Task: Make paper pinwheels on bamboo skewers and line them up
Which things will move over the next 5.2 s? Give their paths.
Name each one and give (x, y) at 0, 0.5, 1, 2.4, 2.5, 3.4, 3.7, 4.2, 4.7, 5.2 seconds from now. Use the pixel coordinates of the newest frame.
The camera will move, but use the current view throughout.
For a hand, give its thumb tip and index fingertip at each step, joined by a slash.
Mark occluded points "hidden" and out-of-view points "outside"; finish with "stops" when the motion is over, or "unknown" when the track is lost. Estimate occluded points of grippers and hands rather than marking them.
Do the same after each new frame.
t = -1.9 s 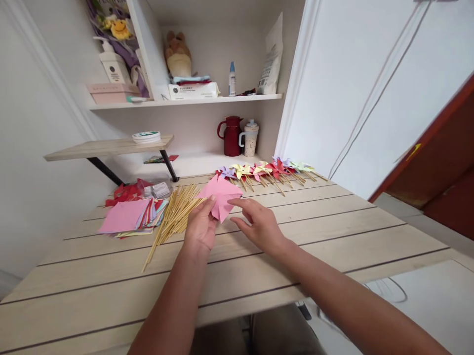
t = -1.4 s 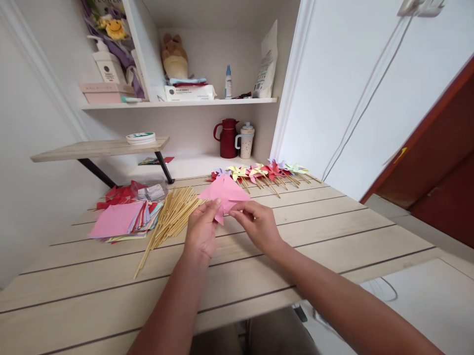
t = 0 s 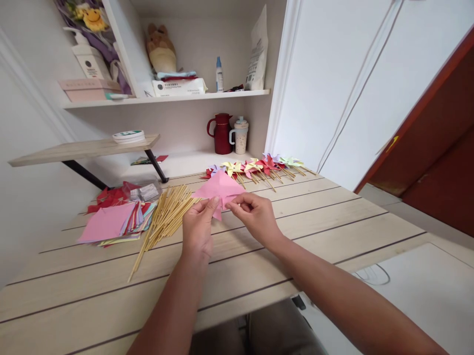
pink pinwheel paper: (220, 189) (221, 190) (222, 190) (223, 190) (223, 190) (230, 195) (234, 196) (237, 198) (238, 187) (232, 192)
left hand: (223, 197)/(218, 201) (222, 197)/(223, 201) (223, 197)/(224, 200) (225, 199)/(222, 199) (225, 199)/(222, 199) (227, 201)/(228, 205) (228, 203)/(230, 209) (227, 200)/(228, 201) (238, 198)/(233, 193) (233, 198)/(229, 194)
right hand: (227, 204)/(231, 210) (228, 203)/(231, 209) (229, 202)/(233, 209) (229, 203)/(236, 211) (230, 203)/(236, 211) (233, 203)/(234, 180) (231, 208)/(234, 205) (232, 203)/(233, 202) (235, 193)/(236, 193) (229, 199)/(230, 198)

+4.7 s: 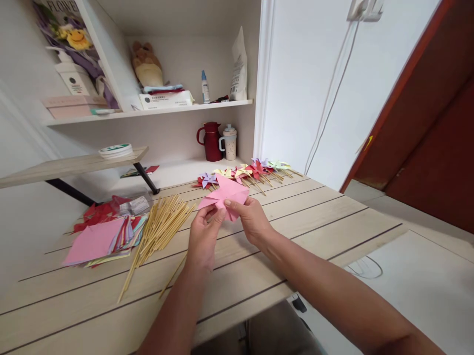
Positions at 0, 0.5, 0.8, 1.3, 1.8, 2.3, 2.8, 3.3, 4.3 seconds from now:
pink pinwheel paper: (226, 196) (220, 201) (212, 205) (219, 211) (221, 214) (224, 210) (219, 212) (192, 201) (212, 205)
left hand: (226, 207)/(221, 202) (221, 207)/(218, 203) (212, 206)/(209, 207) (218, 212)/(215, 214) (223, 214)/(219, 218) (225, 212)/(221, 214) (220, 211)/(216, 216) (189, 203)/(183, 203) (214, 208)/(211, 211)
right hand: (223, 202)/(225, 202) (218, 209)/(219, 207) (225, 199)/(224, 192) (218, 210)/(216, 210) (222, 213)/(222, 213) (224, 211)/(224, 210) (222, 209)/(225, 209) (220, 218)/(211, 206) (216, 210)/(223, 217)

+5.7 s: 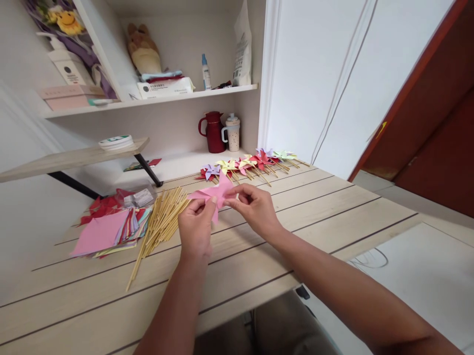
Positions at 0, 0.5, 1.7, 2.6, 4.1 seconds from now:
pink pinwheel paper: (216, 194) (218, 196) (231, 207) (226, 197) (228, 197)
left hand: (217, 198)/(215, 202) (216, 198)/(215, 203) (223, 203)/(228, 204) (220, 200)/(223, 202) (226, 197)/(222, 194)
right hand: (223, 199)/(227, 196) (238, 185)/(236, 182) (225, 205)/(232, 213) (224, 202)/(231, 177) (226, 199)/(224, 197)

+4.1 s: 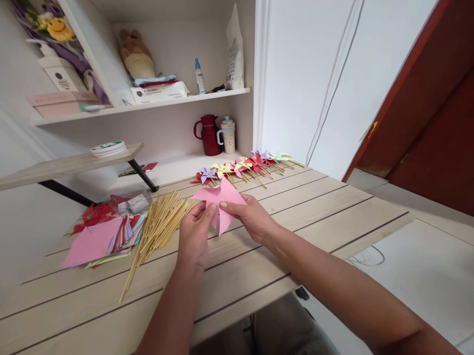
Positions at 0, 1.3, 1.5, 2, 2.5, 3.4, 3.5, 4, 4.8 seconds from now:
pink pinwheel paper: (221, 203) (207, 200) (210, 201) (210, 199) (212, 198) (211, 201) stops
left hand: (219, 204)/(216, 200) (207, 202)/(206, 206) (209, 203)/(207, 205) (209, 203)/(206, 207) (211, 203)/(208, 205) (213, 204)/(210, 207) (213, 204)/(210, 206) (212, 204)/(209, 206) (207, 205)/(206, 207)
right hand: (219, 205)/(218, 203) (211, 212)/(215, 218) (215, 208)/(220, 216) (215, 209)/(220, 212) (217, 203)/(222, 212) (218, 206)/(227, 216) (218, 207)/(227, 216) (217, 205)/(225, 214) (236, 188)/(232, 191)

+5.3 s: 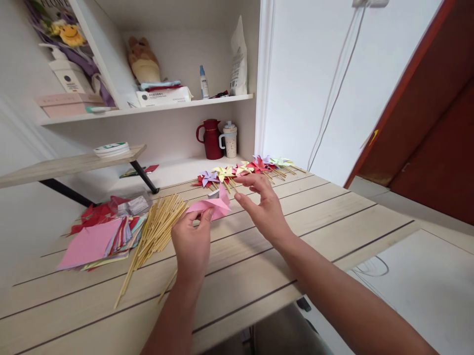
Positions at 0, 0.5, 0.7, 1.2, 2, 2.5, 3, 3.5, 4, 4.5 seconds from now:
pink pinwheel paper: (215, 205) (220, 211) (226, 212) (225, 212) (222, 204) (220, 207) (201, 208) (202, 208) (204, 207) (205, 207)
left hand: (213, 210)/(212, 213) (214, 212)/(221, 213) (216, 212)/(222, 212) (218, 213)/(222, 218) (226, 208)/(221, 201) (220, 208)/(215, 206) (200, 207)/(195, 209) (201, 205)/(198, 209) (203, 205)/(200, 205) (206, 206)/(203, 208)
right hand: (236, 195)/(234, 185) (221, 222)/(219, 188) (220, 222)/(220, 210) (218, 221)/(223, 222) (221, 208)/(224, 215) (218, 214)/(221, 218) (231, 200)/(233, 184) (217, 218)/(213, 210) (222, 212)/(215, 204) (217, 217)/(216, 217)

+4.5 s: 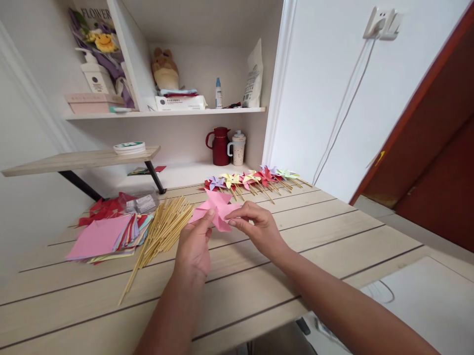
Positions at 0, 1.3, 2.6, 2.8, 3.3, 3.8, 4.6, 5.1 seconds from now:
pink pinwheel paper: (217, 210) (225, 210) (236, 212) (237, 213) (238, 215) (241, 210) (235, 214) (236, 214)
left hand: (218, 208)/(213, 211) (226, 212)/(221, 210) (227, 215)/(228, 217) (227, 216)/(229, 218) (232, 215)/(231, 219) (228, 208)/(221, 199) (229, 215)/(227, 214) (231, 214)/(229, 214)
right hand: (228, 220)/(227, 220) (229, 217)/(233, 224) (232, 224)/(237, 187) (232, 224)/(233, 213) (234, 219)/(237, 221) (236, 213)/(239, 216) (232, 218)/(236, 222) (233, 217)/(236, 221)

